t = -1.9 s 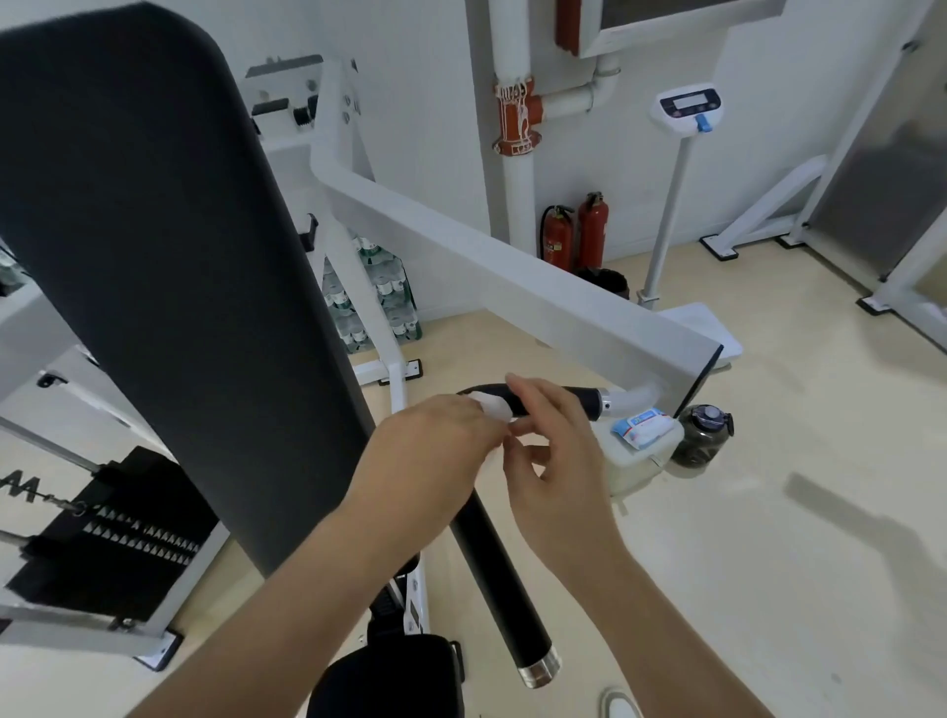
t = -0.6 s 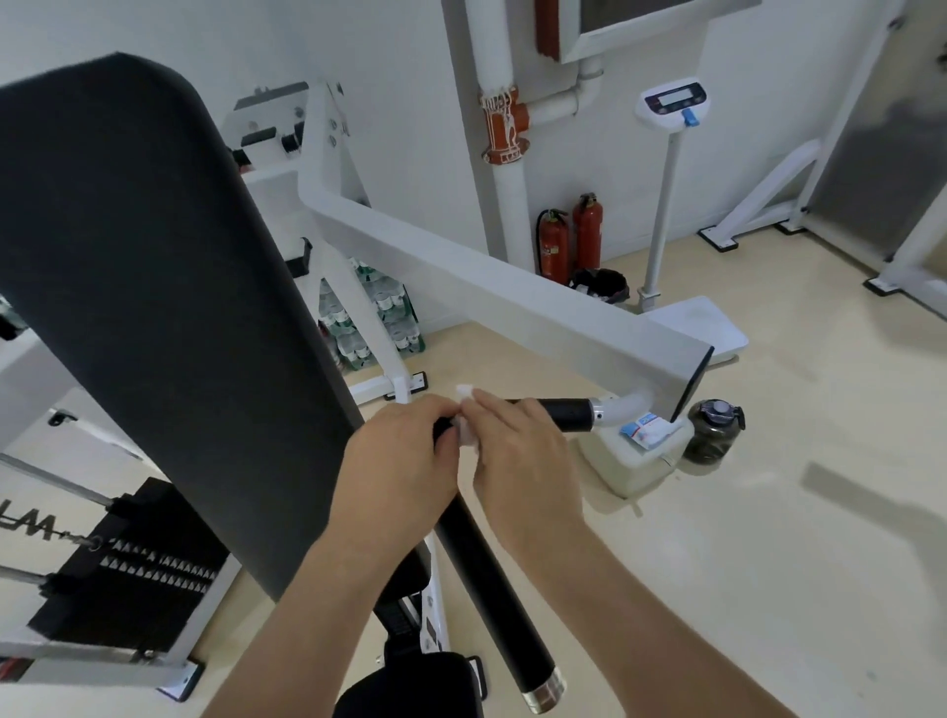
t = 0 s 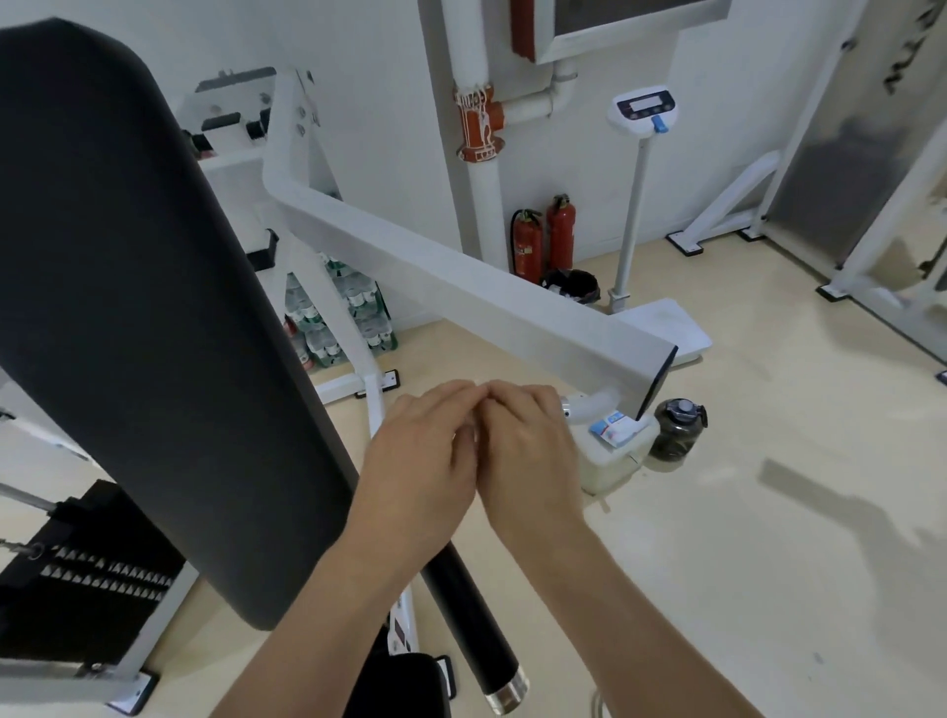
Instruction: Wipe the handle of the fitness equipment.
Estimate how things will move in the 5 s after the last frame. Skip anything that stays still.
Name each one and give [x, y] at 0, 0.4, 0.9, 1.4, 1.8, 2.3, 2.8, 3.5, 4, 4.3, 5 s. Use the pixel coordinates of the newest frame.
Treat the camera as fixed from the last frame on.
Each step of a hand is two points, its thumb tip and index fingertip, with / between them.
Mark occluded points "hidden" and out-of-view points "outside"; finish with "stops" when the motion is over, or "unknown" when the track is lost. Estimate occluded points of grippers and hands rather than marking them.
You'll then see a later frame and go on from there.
white wet wipe: [480, 406] [508, 401] [552, 384] [557, 408] [551, 405] [559, 420] [530, 416] [565, 449] [608, 551] outside hidden
left hand: [467, 423]/[493, 390] [481, 397]/[499, 393] [539, 413]/[551, 389] [553, 380]/[525, 412] [538, 427]/[530, 400] [555, 413]/[526, 409] [525, 437]/[507, 420] [532, 438]/[546, 426] [560, 611]/[566, 619] outside unknown
right hand: [489, 423]/[475, 416] [535, 406]/[513, 418] [564, 415]/[541, 402] [592, 451]/[582, 399] [573, 461]/[563, 406] [571, 460]/[563, 417] [551, 427]/[543, 403] [568, 461]/[559, 455] [649, 502]/[635, 499] [781, 698]/[737, 698] unknown

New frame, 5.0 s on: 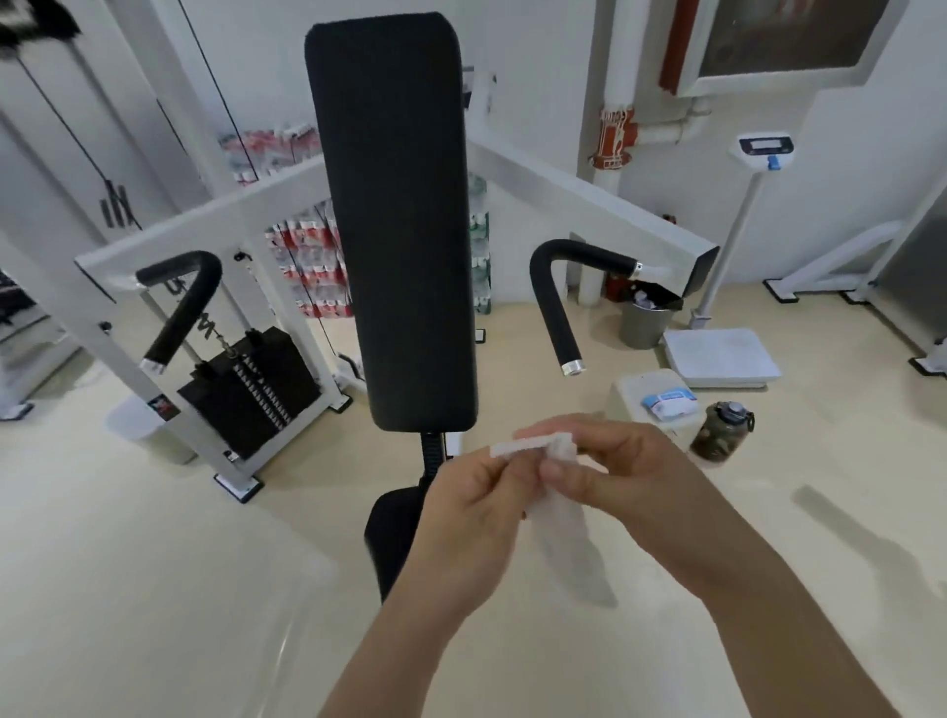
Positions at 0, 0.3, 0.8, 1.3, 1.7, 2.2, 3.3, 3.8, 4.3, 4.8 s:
white wet wipe: [559, 515] [295, 538] [61, 544] [96, 384] [112, 367] [90, 360] [131, 352] [143, 357] [150, 353] [147, 342]
left hand: [535, 441]/[578, 480] [275, 500]/[282, 537] [19, 479]/[37, 503] [85, 410]/[66, 370] [82, 354]/[81, 351] [74, 371]/[57, 362] [128, 355]/[123, 348] [136, 366]/[123, 337] [144, 351]/[154, 368] [144, 336]/[161, 349]
right hand: [538, 462]/[516, 441] [313, 495]/[306, 492] [118, 495]/[90, 494] [122, 353]/[102, 345] [133, 349]/[142, 348] [123, 333]/[111, 340] [135, 341]/[143, 342] [149, 357]/[144, 355] [156, 358]/[141, 348] [157, 354]/[144, 347]

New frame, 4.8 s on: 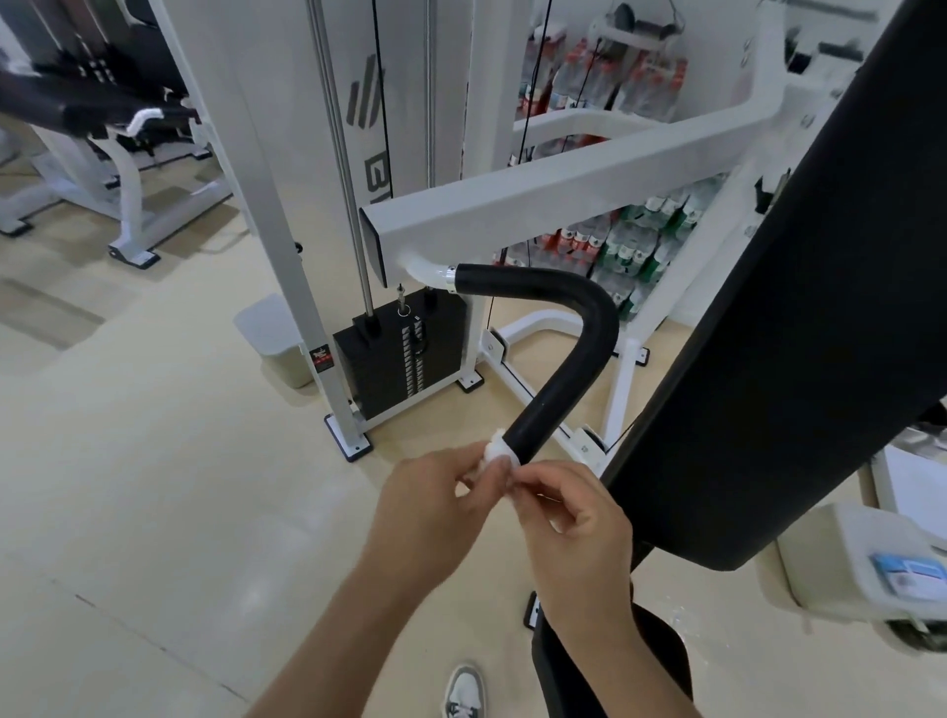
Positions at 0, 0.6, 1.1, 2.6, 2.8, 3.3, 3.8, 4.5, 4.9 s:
white wet wipe: [499, 454] [499, 451] [486, 451] [494, 466] [486, 448] [480, 456] [519, 429] stops
left hand: [504, 450]/[509, 467] [489, 441]/[494, 484] [486, 481]/[485, 442] [472, 455]/[501, 447] [475, 463]/[470, 446] [454, 481]/[493, 435] [509, 420]/[524, 416] [515, 437]/[514, 436] [505, 412]/[531, 417]
right hand: [509, 482]/[506, 477] [506, 474]/[509, 456] [504, 464]/[497, 451] [488, 475]/[491, 464] [486, 472]/[473, 435] [477, 482]/[464, 483] [533, 444]/[529, 429] [539, 452]/[532, 431] [534, 453]/[526, 439]

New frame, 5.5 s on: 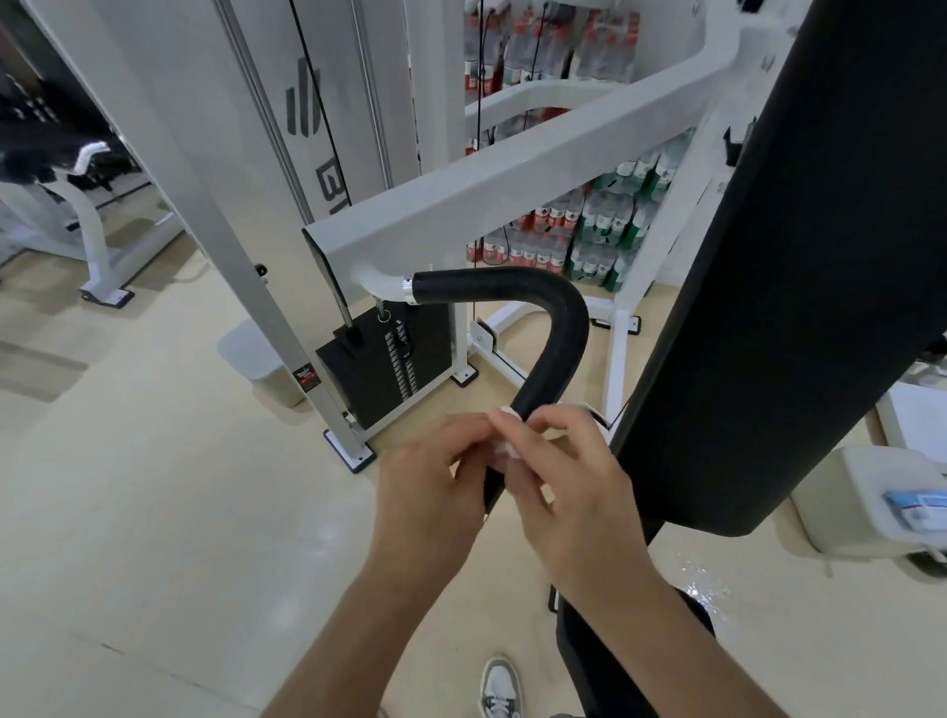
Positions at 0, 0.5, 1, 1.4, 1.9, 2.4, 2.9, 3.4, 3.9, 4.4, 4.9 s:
white wet wipe: [506, 434] [494, 429] [501, 408] [508, 391] [510, 432] [531, 394] [493, 440] [540, 373] [534, 374] [556, 359] [552, 347]
left hand: [484, 442]/[513, 431] [496, 470]/[501, 400] [495, 470]/[501, 417] [494, 471]/[489, 404] [497, 467]/[507, 414] [491, 484]/[500, 402] [492, 485]/[504, 407] [512, 429]/[538, 381] [521, 420]/[549, 361] [543, 362]/[549, 366] [576, 338]/[557, 366]
right hand: [511, 445]/[497, 405] [505, 435]/[492, 433] [512, 422]/[502, 426] [524, 380]/[506, 381] [496, 441]/[506, 445] [541, 398]/[536, 404] [499, 442]/[492, 451] [550, 382]/[545, 389] [540, 379]/[537, 386] [558, 372]/[563, 339] [573, 354]/[580, 333]

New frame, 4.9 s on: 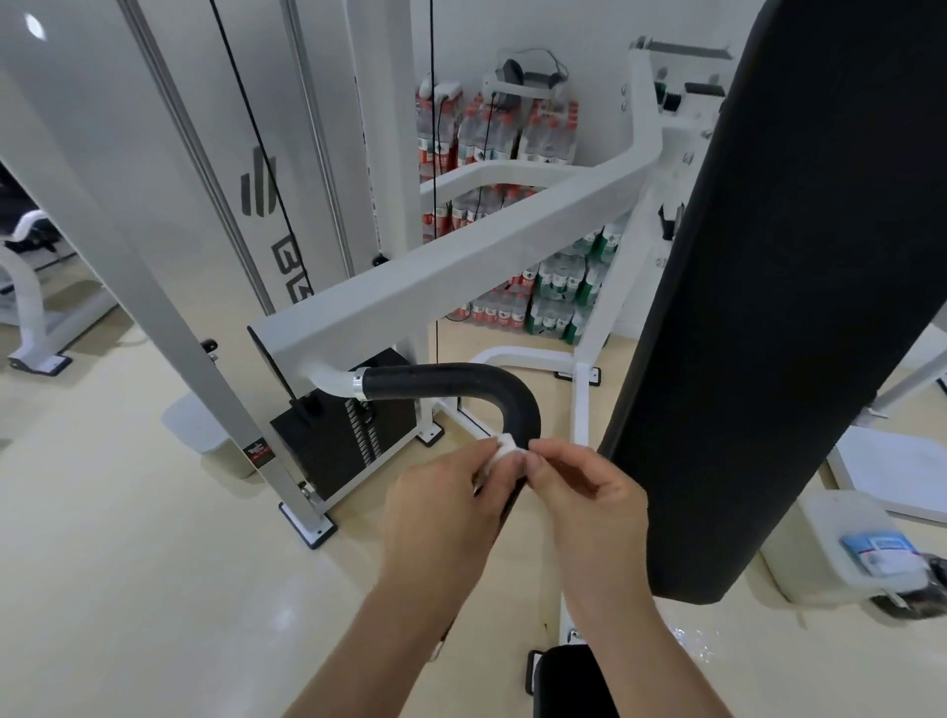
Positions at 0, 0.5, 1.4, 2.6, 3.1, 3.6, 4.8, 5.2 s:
white wet wipe: [503, 452] [516, 417] [501, 389] hidden hidden [411, 389] [386, 387] [371, 382]
left hand: [525, 447]/[509, 470] [510, 411]/[513, 404] [483, 394]/[495, 391] [454, 391]/[483, 355] [448, 396]/[469, 346] [490, 468]/[504, 441] [375, 396]/[373, 379] [356, 364]/[377, 337]
right hand: [525, 456]/[529, 437] [534, 414]/[533, 402] [503, 390]/[496, 377] [471, 385]/[451, 340] [448, 374]/[442, 369] [421, 380]/[414, 377] [404, 373]/[378, 318] [444, 376]/[422, 353]

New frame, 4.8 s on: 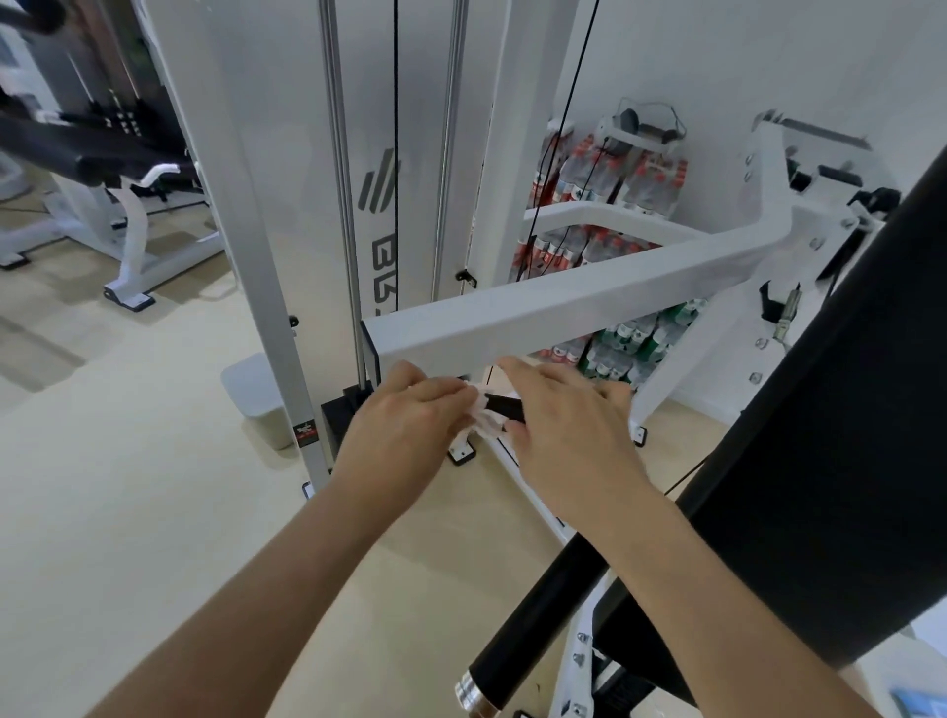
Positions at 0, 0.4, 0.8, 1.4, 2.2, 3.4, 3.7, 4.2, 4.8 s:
white wet wipe: [482, 413] [470, 405] [480, 420] [479, 420] [479, 427] [620, 618] outside hidden hidden
left hand: [469, 419]/[470, 401] [460, 384]/[485, 361] [482, 414]/[489, 383] [444, 429]/[462, 385] [434, 428]/[448, 415] [528, 568]/[605, 587] outside unknown
right hand: [510, 405]/[498, 344] [553, 420]/[533, 390] [557, 409]/[533, 398] [573, 417]/[554, 404] [589, 439]/[569, 386] [688, 650]/[693, 633] outside unknown

